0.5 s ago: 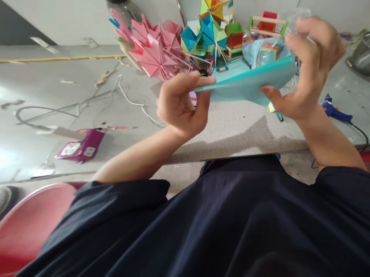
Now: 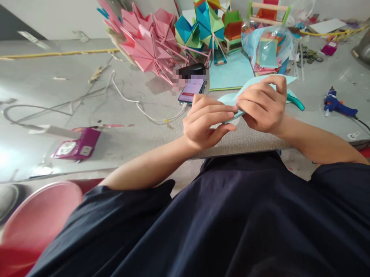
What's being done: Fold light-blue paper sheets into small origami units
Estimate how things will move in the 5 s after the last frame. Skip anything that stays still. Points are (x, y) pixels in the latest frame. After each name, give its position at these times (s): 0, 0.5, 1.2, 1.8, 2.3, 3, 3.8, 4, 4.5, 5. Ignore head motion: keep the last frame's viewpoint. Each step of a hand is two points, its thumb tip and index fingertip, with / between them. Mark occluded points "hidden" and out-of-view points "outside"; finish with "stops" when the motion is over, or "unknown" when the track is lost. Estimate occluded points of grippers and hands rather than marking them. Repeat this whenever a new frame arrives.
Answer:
light-blue paper sheet: (237, 99) (243, 87) (239, 87) (234, 106) (237, 104) (239, 101) (238, 101) (236, 103) (236, 103) (240, 96)
left hand: (239, 120)/(227, 117) (230, 121)/(226, 121) (230, 124)/(218, 116) (230, 135)/(232, 125) (230, 132)/(236, 127) (227, 131)/(223, 120) (232, 124)/(220, 115) (224, 125)/(215, 112) (227, 119)/(216, 114) (231, 112)/(221, 114)
right hand: (225, 107)/(234, 111) (225, 114)/(229, 113) (235, 122)/(223, 112) (237, 133)/(221, 118) (231, 128)/(223, 120) (230, 125)/(220, 117) (236, 120)/(221, 112) (234, 116)/(221, 109) (241, 122)/(223, 112) (233, 112)/(223, 110)

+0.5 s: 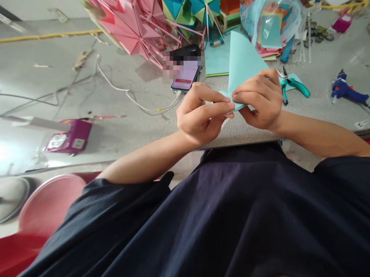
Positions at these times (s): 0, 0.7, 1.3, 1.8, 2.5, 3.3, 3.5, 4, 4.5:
light-blue paper sheet: (243, 71) (238, 71) (233, 93) (236, 91) (239, 88) (237, 87) (236, 90) (235, 91) (239, 82)
left hand: (229, 111)/(224, 111) (229, 114)/(216, 106) (229, 126)/(230, 114) (228, 122)/(235, 116) (225, 122)/(221, 109) (231, 113)/(218, 104) (222, 115)/(213, 101) (226, 108)/(214, 103) (230, 101)/(219, 103)
right hand: (224, 103)/(228, 103) (234, 111)/(221, 101) (236, 124)/(219, 107) (230, 118)/(222, 110) (229, 115)/(218, 106) (235, 109)/(219, 101) (234, 105)/(220, 98) (241, 111)/(221, 100) (232, 100)/(221, 99)

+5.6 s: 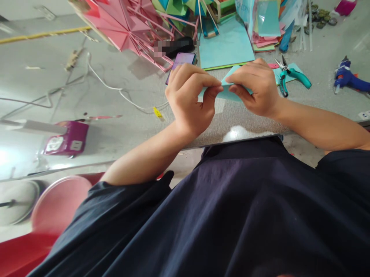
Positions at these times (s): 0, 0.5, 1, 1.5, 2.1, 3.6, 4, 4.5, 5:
light-blue paper sheet: (228, 86) (239, 78) (247, 110) (238, 108) (238, 115) (233, 106) stops
left hand: (222, 82)/(212, 90) (209, 88)/(205, 69) (232, 138)/(230, 138) (242, 153)/(244, 128) (235, 108)/(221, 91) (238, 114)/(231, 99) (237, 117)/(232, 98) (236, 116)/(234, 96) (233, 116)/(234, 96)
right hand: (222, 86)/(218, 87) (246, 66)/(233, 53) (182, 41)/(191, 50) (224, 92)/(219, 74) (230, 110)/(223, 92) (243, 119)/(241, 110) (243, 127)/(246, 119) (250, 128)/(248, 117) (256, 122)/(252, 118)

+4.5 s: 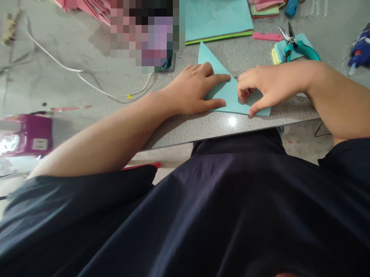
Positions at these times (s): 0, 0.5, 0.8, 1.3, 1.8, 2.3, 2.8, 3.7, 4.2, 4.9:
light-blue paper sheet: (228, 92) (229, 91) (229, 91) (226, 90) (226, 89) (224, 90) (221, 88) (221, 96) (234, 102) (232, 93)
left hand: (231, 104)/(229, 80) (228, 105)/(230, 79) (227, 104)/(228, 79) (229, 106)/(229, 78) (232, 107)/(235, 77) (228, 108)/(232, 77) (221, 97)/(227, 78) (218, 98)/(225, 81) (219, 96)/(218, 73) (226, 100)/(230, 71)
right hand: (248, 118)/(246, 105) (254, 111)/(249, 107) (244, 116)/(256, 107) (243, 113)/(250, 108) (232, 114)/(248, 107) (231, 114)/(245, 104) (230, 110)/(242, 102) (218, 112)/(222, 99) (193, 116)/(150, 68) (266, 13)/(268, 22)

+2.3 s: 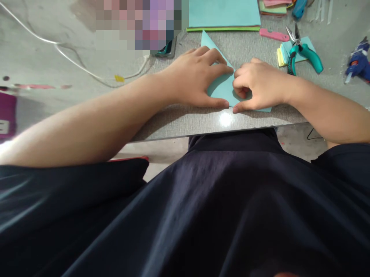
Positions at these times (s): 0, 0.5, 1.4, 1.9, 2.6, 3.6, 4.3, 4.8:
light-blue paper sheet: (226, 85) (223, 83) (223, 91) (235, 98) (233, 89) (224, 91) stops
small pink craft knife: (274, 35) (274, 35) (274, 35) (274, 35) (274, 35) (256, 47) (245, 81) (254, 62)
left hand: (229, 104)/(234, 73) (223, 91)/(229, 73) (219, 93)/(226, 76) (219, 91)/(219, 67) (228, 96)/(233, 66) (226, 108)/(238, 91) (229, 108)/(232, 86) (230, 110)/(240, 84)
right hand: (231, 110)/(246, 101) (231, 107)/(244, 99) (218, 108)/(223, 94) (191, 109)/(146, 52) (277, 11)/(276, 21) (261, 48)/(253, 44) (237, 89)/(246, 85) (239, 66)/(250, 67)

